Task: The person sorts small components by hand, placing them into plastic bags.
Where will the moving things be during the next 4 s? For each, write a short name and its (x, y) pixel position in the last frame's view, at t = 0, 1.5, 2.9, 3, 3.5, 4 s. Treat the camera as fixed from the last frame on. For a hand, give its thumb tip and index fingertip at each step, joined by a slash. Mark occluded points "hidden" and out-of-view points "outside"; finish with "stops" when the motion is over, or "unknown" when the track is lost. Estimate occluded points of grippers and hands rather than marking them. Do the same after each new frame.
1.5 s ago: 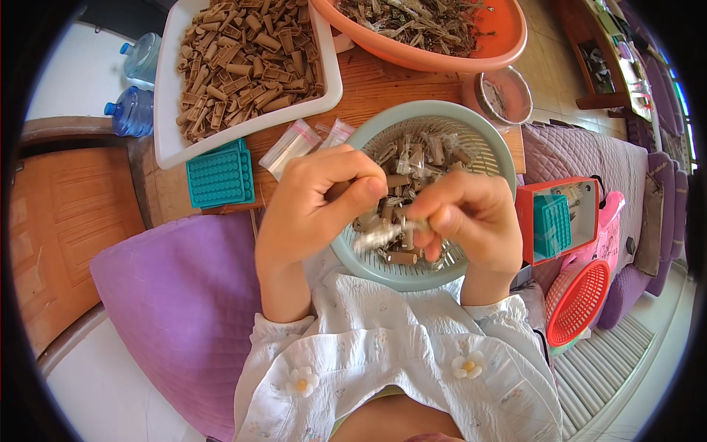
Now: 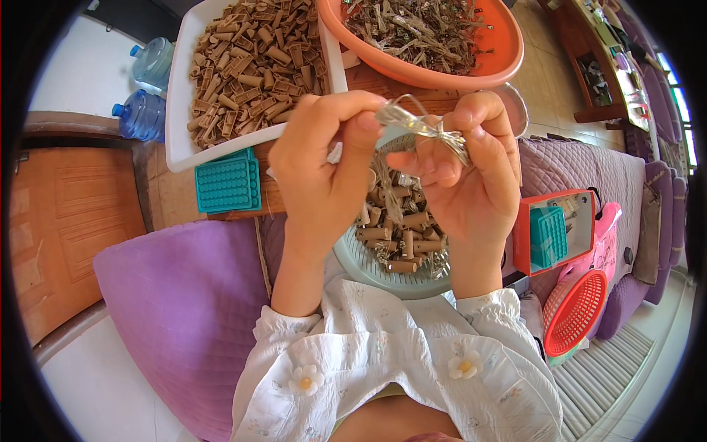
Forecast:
silver wire bundle with brown case: (425, 127) (372, 188) (336, 225) (335, 224) (332, 222) (361, 241)
left hand: (373, 123)/(368, 107) (358, 210)/(359, 178) (343, 236)/(324, 218) (345, 234)/(326, 217) (344, 233)/(326, 211) (364, 257)/(351, 235)
right hand: (473, 126)/(459, 118) (425, 168)/(404, 169) (340, 271)/(341, 194) (341, 273)/(337, 212) (360, 254)/(354, 241) (405, 178)/(397, 177)

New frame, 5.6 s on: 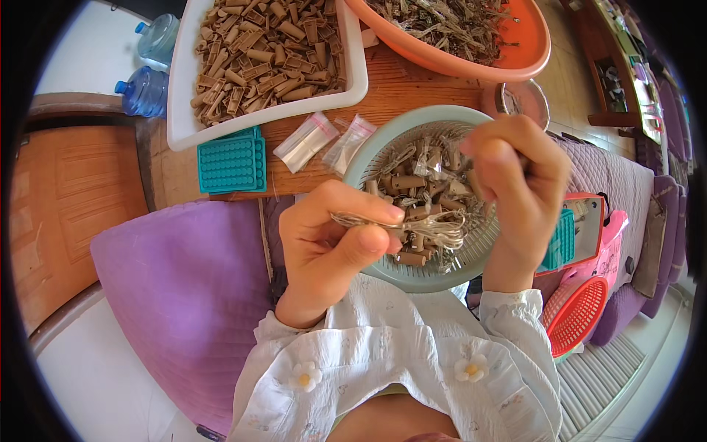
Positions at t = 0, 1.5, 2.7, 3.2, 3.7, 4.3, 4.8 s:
silver wire bundle with brown case: (402, 227) (389, 204) hidden (407, 212) (406, 212) (413, 225) (421, 225)
silver wire bundle with brown case: hidden hidden (473, 163) (520, 149) (516, 152) (470, 188) (530, 153)
left hand: (376, 243)/(383, 213) (371, 223)/(371, 193) (396, 214)/(410, 158) (397, 202)/(413, 183) (388, 192)/(407, 185) (395, 187)/(419, 184) (407, 196)/(428, 198)
right hand: (473, 151)/(472, 156) (495, 298)/(439, 252) (454, 163)/(461, 153) (521, 143)/(524, 132) (517, 150)/(517, 142) (458, 190)/(467, 181) (528, 149)/(534, 139)

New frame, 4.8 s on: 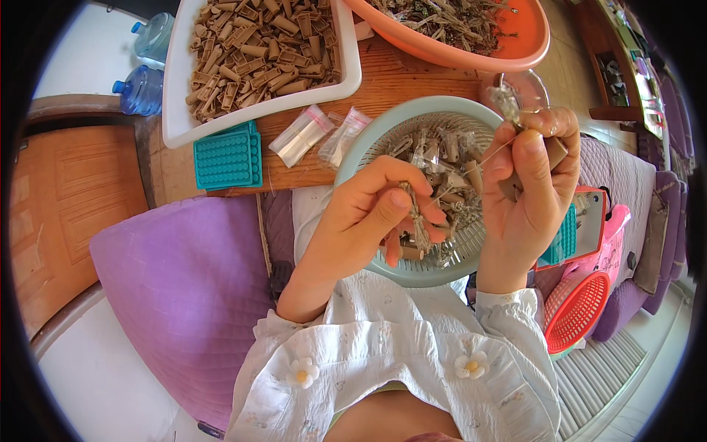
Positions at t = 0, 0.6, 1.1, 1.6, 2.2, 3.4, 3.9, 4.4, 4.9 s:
silver wire bundle with brown case: (416, 218) (424, 199) (429, 184) (434, 183) hidden hidden hidden hidden (412, 139)
silver wire bundle with brown case: (530, 141) (484, 179) (476, 231) (428, 275) (481, 216) hidden hidden hidden hidden
left hand: (402, 188)/(424, 190) (410, 186)/(425, 181) (384, 162)/(407, 156) (406, 172)/(414, 155) (427, 224)/(412, 223) (460, 220)/(427, 172) (416, 160)/(408, 156) (442, 197)/(418, 191) (400, 148)/(393, 163)
right hand: (528, 137)/(534, 127) (478, 180)/(489, 167) (504, 222)/(502, 206) (426, 279)/(428, 271) (453, 215)/(461, 205) (442, 128)/(443, 129) (458, 124)/(448, 130) (463, 124)/(457, 128) (411, 257)/(411, 249)

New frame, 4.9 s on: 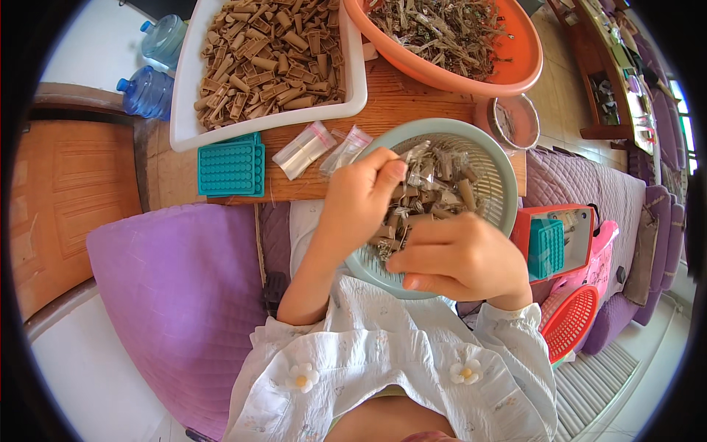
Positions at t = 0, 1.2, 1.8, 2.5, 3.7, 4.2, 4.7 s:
silver wire bundle with brown case: (413, 158) (431, 268) hidden hidden hidden (414, 218) (396, 235)
silver wire bundle with brown case: hidden hidden hidden hidden hidden (475, 213) (453, 225)
left hand: (402, 166)/(394, 180) (409, 256)/(394, 255) (400, 248)/(384, 248) (402, 228)/(386, 228) (414, 275)/(420, 246) (411, 234)/(418, 215) (416, 249)/(416, 230)
right hand: (411, 265)/(411, 259) (404, 245)/(408, 251) (422, 207)/(424, 226) (414, 263)/(425, 260) (427, 267)/(418, 219) (510, 205)/(462, 158) (442, 237)/(440, 225)

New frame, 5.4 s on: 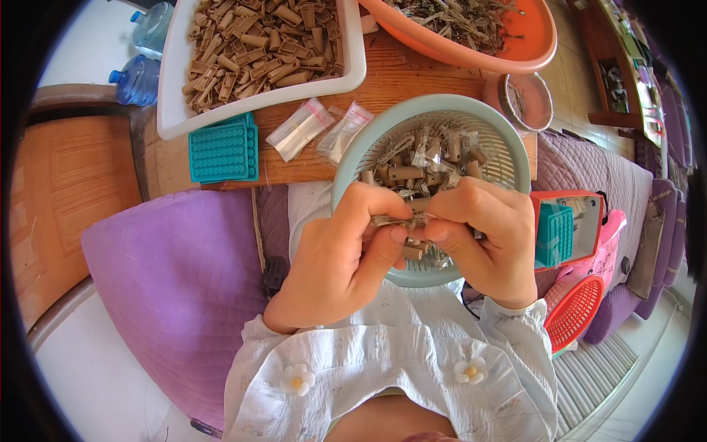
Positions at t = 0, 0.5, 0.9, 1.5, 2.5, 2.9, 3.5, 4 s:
silver wire bundle with brown case: hidden hidden (474, 195) (433, 169) (397, 178) (392, 184) (379, 182) (394, 183)
left hand: (401, 230)/(395, 217) (402, 221)/(400, 210) (444, 211)/(441, 181) (423, 194)/(409, 177) (377, 182)/(391, 165) (361, 179)/(393, 174) (349, 169)/(372, 162) (362, 183)/(374, 168)
right hand: (428, 227)/(435, 222) (498, 196)/(484, 189) (520, 137)/(508, 140) (470, 150)/(437, 132) (413, 182)/(406, 159) (420, 180)/(415, 154) (424, 206)/(412, 180) (400, 212)/(401, 171)

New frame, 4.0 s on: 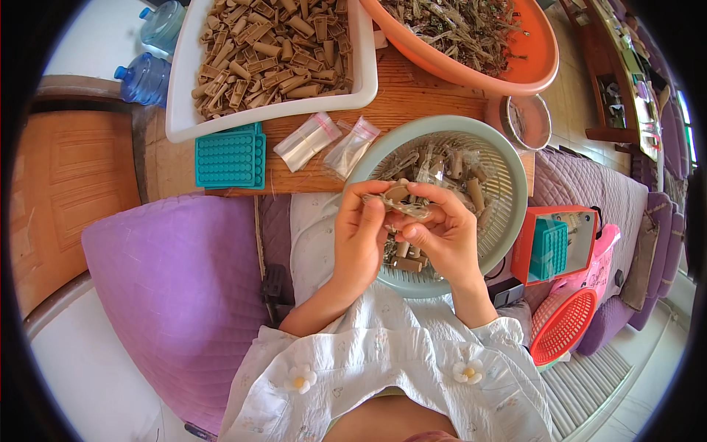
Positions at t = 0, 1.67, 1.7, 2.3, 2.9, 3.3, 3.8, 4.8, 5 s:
silver wire bundle with brown case: (400, 200) (425, 183) (427, 183) (369, 163) (361, 200) (372, 199) (370, 214) (388, 207) (389, 212)
small clear zip bag: hidden (314, 135) (315, 134) (326, 168) (339, 203) (346, 208) (361, 212) (389, 204) (377, 195)
left hand: (370, 199)/(382, 185) (326, 145)/(317, 138) (326, 145)/(317, 139) (324, 188)/(310, 163) (367, 220)/(344, 163) (371, 221)/(335, 172) (387, 230)/(363, 177) (396, 224)/(363, 167) (395, 226)/(380, 197)
right hand: (405, 228)/(406, 188) (444, 180)/(433, 168) (447, 179)/(436, 167) (397, 174)/(390, 150) (385, 192)/(375, 183) (398, 192)/(389, 185) (384, 205)/(381, 187) (405, 233)/(388, 170) (403, 227)/(375, 179)

